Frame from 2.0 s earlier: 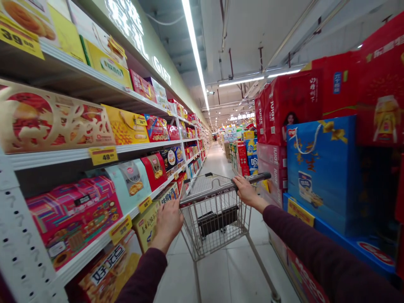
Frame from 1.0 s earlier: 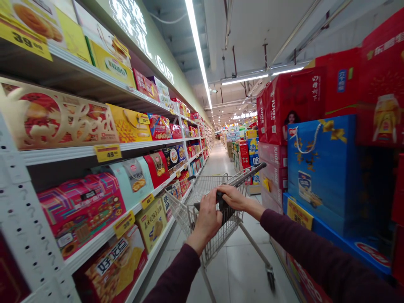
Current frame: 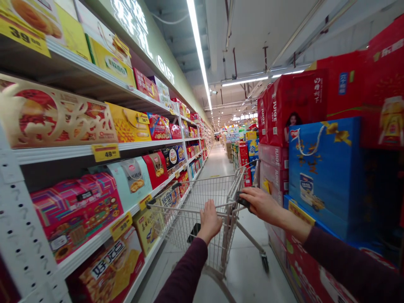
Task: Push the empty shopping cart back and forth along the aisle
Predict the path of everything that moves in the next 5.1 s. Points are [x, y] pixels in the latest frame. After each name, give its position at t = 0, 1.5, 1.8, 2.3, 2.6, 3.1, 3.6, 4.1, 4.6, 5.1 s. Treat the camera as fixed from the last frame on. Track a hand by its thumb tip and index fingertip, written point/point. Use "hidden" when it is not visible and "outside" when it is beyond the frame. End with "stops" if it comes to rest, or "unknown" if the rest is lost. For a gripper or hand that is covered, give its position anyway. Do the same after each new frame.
metal wire shopping cart: [205, 221] [204, 229] [206, 231] [205, 236] [205, 241] [205, 244] [205, 244] [205, 244] [205, 244] [210, 239]
dark grey cleaning cloth: [244, 200] hidden hidden hidden [241, 229] [220, 230] [218, 227] [224, 244] [220, 234] [237, 219]
left hand: [219, 223]/[217, 204] [220, 242]/[219, 219] [221, 247]/[223, 222] [212, 247]/[213, 225] [200, 252]/[203, 228] [215, 235]/[211, 223] [207, 227]/[205, 224] [216, 229]/[218, 226] [215, 230]/[213, 226] [215, 231]/[212, 222]
right hand: [250, 203]/[238, 198] [251, 215]/[240, 214] [242, 222]/[234, 220] [231, 228]/[224, 223] [243, 226]/[236, 220] [220, 221]/[216, 210] [234, 222]/[226, 208] [228, 228]/[226, 225] [231, 223]/[232, 210] [239, 216]/[237, 207]

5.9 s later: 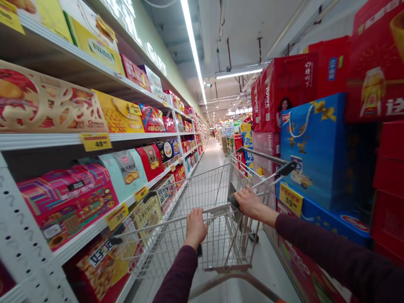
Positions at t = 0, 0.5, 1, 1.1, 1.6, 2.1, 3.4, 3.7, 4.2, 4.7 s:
metal wire shopping cart: [203, 219] [205, 216] [206, 214] [206, 214] [209, 217] [205, 220] [206, 220] [206, 220] [205, 222] [206, 229]
dark grey cleaning cloth: [235, 200] [238, 192] [260, 174] [248, 182] [235, 206] [240, 204] [216, 212] [194, 217] [189, 224] [142, 250]
left hand: [202, 225]/[202, 209] [201, 225]/[201, 209] [202, 224]/[200, 208] [202, 224]/[200, 208] [209, 228]/[204, 208] [205, 230]/[204, 210] [212, 213]/[213, 207] [191, 219]/[194, 213] [186, 225]/[190, 218] [140, 252]/[146, 242]
right hand: [238, 201]/[232, 198] [244, 192]/[235, 190] [262, 173]/[255, 170] [250, 183]/[244, 181] [237, 205]/[230, 201] [243, 204]/[235, 199] [238, 211]/[228, 201] [242, 212]/[230, 203] [247, 205]/[238, 198] [241, 210]/[233, 202]

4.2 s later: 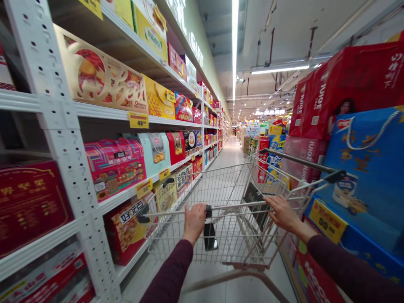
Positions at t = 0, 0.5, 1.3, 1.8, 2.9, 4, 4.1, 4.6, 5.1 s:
metal wire shopping cart: [222, 215] [221, 221] [220, 221] [222, 218] [230, 211] [235, 210] [236, 210] [236, 208] [237, 207]
dark grey cleaning cloth: [207, 211] [163, 222] [157, 221] [189, 217] [216, 212] [254, 207] [270, 205] [261, 205] [248, 207]
left hand: [205, 212]/[209, 207] [161, 223]/[167, 216] [153, 223]/[158, 215] [183, 218]/[189, 211] [214, 214]/[217, 205] [224, 220]/[224, 205] stops
right hand: [271, 210]/[262, 200] [263, 214]/[255, 202] [260, 215]/[254, 202] [260, 216]/[253, 201] [260, 216]/[256, 197] [258, 208]/[250, 204] [272, 207]/[264, 201] [263, 203]/[256, 199] [250, 205]/[245, 203]

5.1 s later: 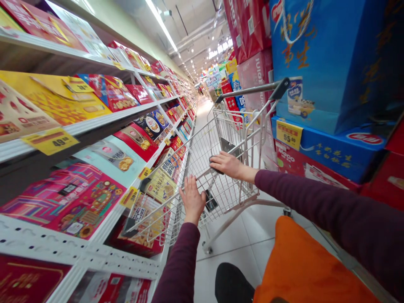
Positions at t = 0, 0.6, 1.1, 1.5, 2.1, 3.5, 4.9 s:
metal wire shopping cart: [208, 173] [208, 172] [209, 174] [209, 172] [210, 171] [201, 178] [188, 193]
dark grey cleaning cloth: [216, 167] [218, 162] [247, 117] [236, 139] [239, 143] [224, 182] [162, 238]
left hand: [200, 192]/[195, 177] [205, 188]/[196, 175] [207, 186]/[199, 173] [206, 185]/[200, 172] [207, 184]/[199, 171] [197, 199]/[191, 181] [158, 271]/[150, 259]
right hand: [216, 165]/[212, 166] [220, 165]/[213, 163] [250, 123]/[241, 123] [239, 147]/[233, 150] [240, 151]/[232, 148] [230, 185]/[225, 188] [171, 240]/[167, 247]

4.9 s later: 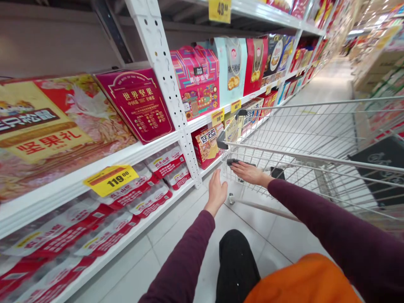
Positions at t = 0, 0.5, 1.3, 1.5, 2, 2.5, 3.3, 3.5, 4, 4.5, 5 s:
metal wire shopping cart: [309, 156] [310, 157] [326, 161] [332, 161] [330, 159] [322, 157] [327, 159] [329, 157] [333, 159] [343, 157] [342, 159]
dark grey cleaning cloth: [233, 163] [239, 164] [247, 182] [253, 180] [260, 152] [257, 161] [275, 158] [269, 173] [283, 168] [278, 171] [309, 166]
left hand: [224, 182]/[221, 168] [229, 183]/[226, 168] [244, 186]/[245, 167] [255, 180]/[255, 173] [251, 178]/[251, 167] [244, 184]/[243, 170] [254, 186]/[252, 172] [257, 186]/[255, 172] [268, 188]/[266, 172] [277, 196]/[273, 173] [291, 197]/[288, 174]
right hand: [239, 172]/[231, 173] [243, 174]/[234, 172] [250, 181]/[237, 176] [254, 179]/[243, 172] [264, 166]/[252, 163] [260, 172]/[250, 169] [277, 172]/[264, 168] [272, 184]/[262, 181] [285, 182]/[273, 178] [278, 182]/[270, 180] [315, 181]/[300, 175]

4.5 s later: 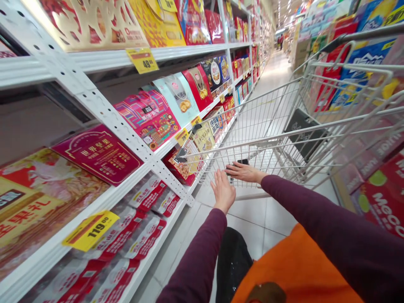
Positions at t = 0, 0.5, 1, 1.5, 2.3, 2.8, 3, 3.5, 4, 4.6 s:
metal wire shopping cart: [259, 143] [259, 145] [260, 143] [262, 142] [266, 139] stops
dark grey cleaning cloth: [232, 168] [243, 157] [243, 154] [256, 145] [265, 158] [278, 147] [275, 164] [284, 163] [298, 154] [324, 141]
left hand: [230, 189]/[223, 172] [238, 186]/[232, 168] [243, 184]/[236, 167] [247, 184]/[240, 166] [256, 183]/[251, 164] [266, 180]/[262, 160] [269, 181]/[263, 161] [271, 181]/[267, 160] unknown
right hand: [234, 177]/[229, 177] [251, 167]/[239, 166] [250, 165]/[239, 165] [261, 159]/[250, 156] [270, 169]/[261, 167] [283, 159]/[272, 155] [279, 173]/[270, 171] [290, 171]/[279, 169] [303, 164]/[291, 162] [327, 152]/[313, 148]

